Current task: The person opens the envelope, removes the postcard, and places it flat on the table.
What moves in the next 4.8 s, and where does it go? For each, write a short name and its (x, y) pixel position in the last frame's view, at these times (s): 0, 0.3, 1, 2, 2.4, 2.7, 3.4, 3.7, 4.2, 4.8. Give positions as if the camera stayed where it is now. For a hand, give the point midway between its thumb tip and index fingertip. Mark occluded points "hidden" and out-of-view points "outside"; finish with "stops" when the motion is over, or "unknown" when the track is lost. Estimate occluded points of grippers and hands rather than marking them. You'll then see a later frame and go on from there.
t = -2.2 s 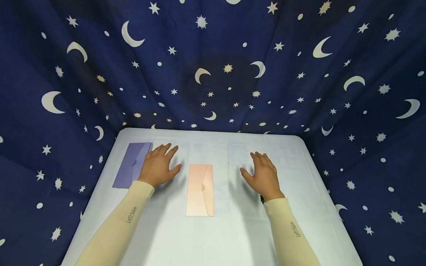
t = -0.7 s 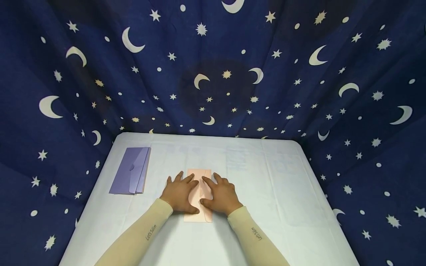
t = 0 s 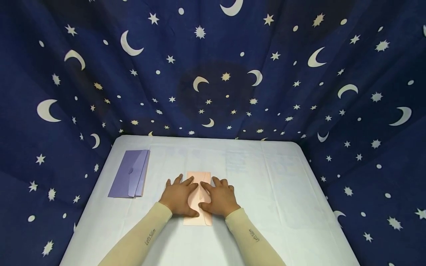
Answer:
left hand: (205, 200) (205, 200) (205, 200) (205, 200) (205, 201) (209, 200) (220, 202) (219, 201) stops
right hand: (207, 194) (207, 194) (210, 192) (223, 194) stops

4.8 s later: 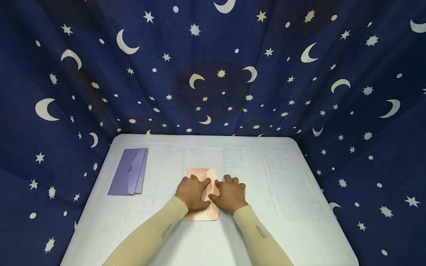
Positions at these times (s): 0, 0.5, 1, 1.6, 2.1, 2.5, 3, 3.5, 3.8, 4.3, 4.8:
red postcard with small script: hidden hidden hidden hidden (210, 200) (211, 197) (213, 196) (215, 195) (217, 196) (220, 193) (223, 193)
right hand: (219, 188) (218, 189) (218, 189) (218, 189) (218, 189) (220, 188) (224, 188) (227, 187) (224, 190) (229, 190) (230, 191)

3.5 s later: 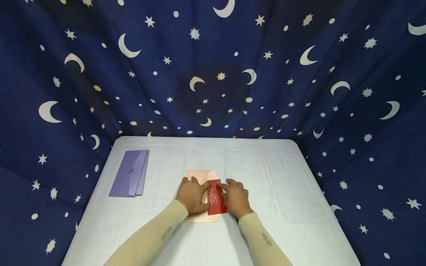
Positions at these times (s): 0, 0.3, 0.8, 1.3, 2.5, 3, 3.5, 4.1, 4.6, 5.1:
peach envelope: (200, 196) (200, 196) (200, 196) (200, 196) (170, 172) (164, 160) (163, 156) (162, 156) (159, 154) (158, 154)
red postcard with small script: (216, 197) (217, 197) (220, 195) (224, 194) (209, 185) (193, 170) (186, 159) (186, 157) (183, 156) (182, 155)
left hand: (216, 194) (215, 194) (215, 195) (216, 195) (183, 171) (175, 159) (171, 156) (172, 156) (168, 156) (167, 155)
right hand: (227, 189) (224, 192) (229, 192) (230, 193) (215, 189) (197, 170) (189, 159) (189, 157) (186, 157) (184, 156)

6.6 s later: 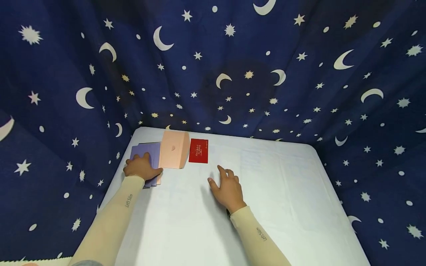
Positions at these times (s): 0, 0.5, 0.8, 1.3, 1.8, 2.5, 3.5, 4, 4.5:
purple envelope: (142, 166) (136, 173) (132, 181) (145, 212) (203, 224) (213, 218) stops
purple envelope: hidden (147, 158) (143, 165) (141, 178) stops
left hand: (159, 163) (153, 167) (149, 174) (164, 206) (217, 218) (222, 222) stops
right hand: (220, 173) (225, 180) (227, 183) (232, 188) (230, 202) (225, 217) (219, 217) (220, 216) (224, 214)

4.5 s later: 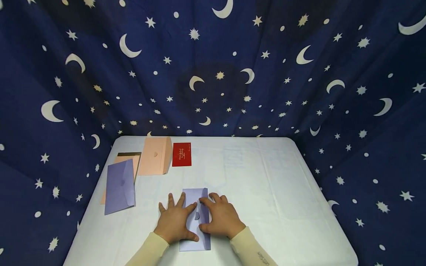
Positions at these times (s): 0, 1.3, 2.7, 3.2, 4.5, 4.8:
left hand: (204, 221) (217, 214) stops
right hand: (207, 213) (220, 211) (221, 210) (221, 211) (217, 209) (214, 208)

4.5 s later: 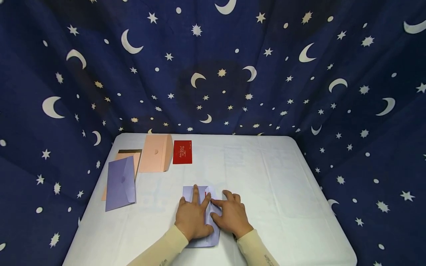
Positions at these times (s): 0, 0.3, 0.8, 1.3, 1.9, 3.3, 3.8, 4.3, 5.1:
purple envelope: (198, 216) (198, 216) (199, 217) (198, 216) (197, 217) (197, 217) (198, 216) (200, 216) (210, 188)
red postcard with large Chinese characters: (206, 201) (206, 201) (206, 201) (206, 203) (205, 205) (213, 209) (228, 203) (238, 205) (237, 186)
left hand: (217, 211) (217, 210) (217, 212) (215, 209) (214, 212) (213, 213) (213, 214) (214, 221) (218, 204)
right hand: (218, 207) (215, 206) (214, 207) (214, 209) (214, 210) (226, 202) (245, 202) (253, 204) (242, 198)

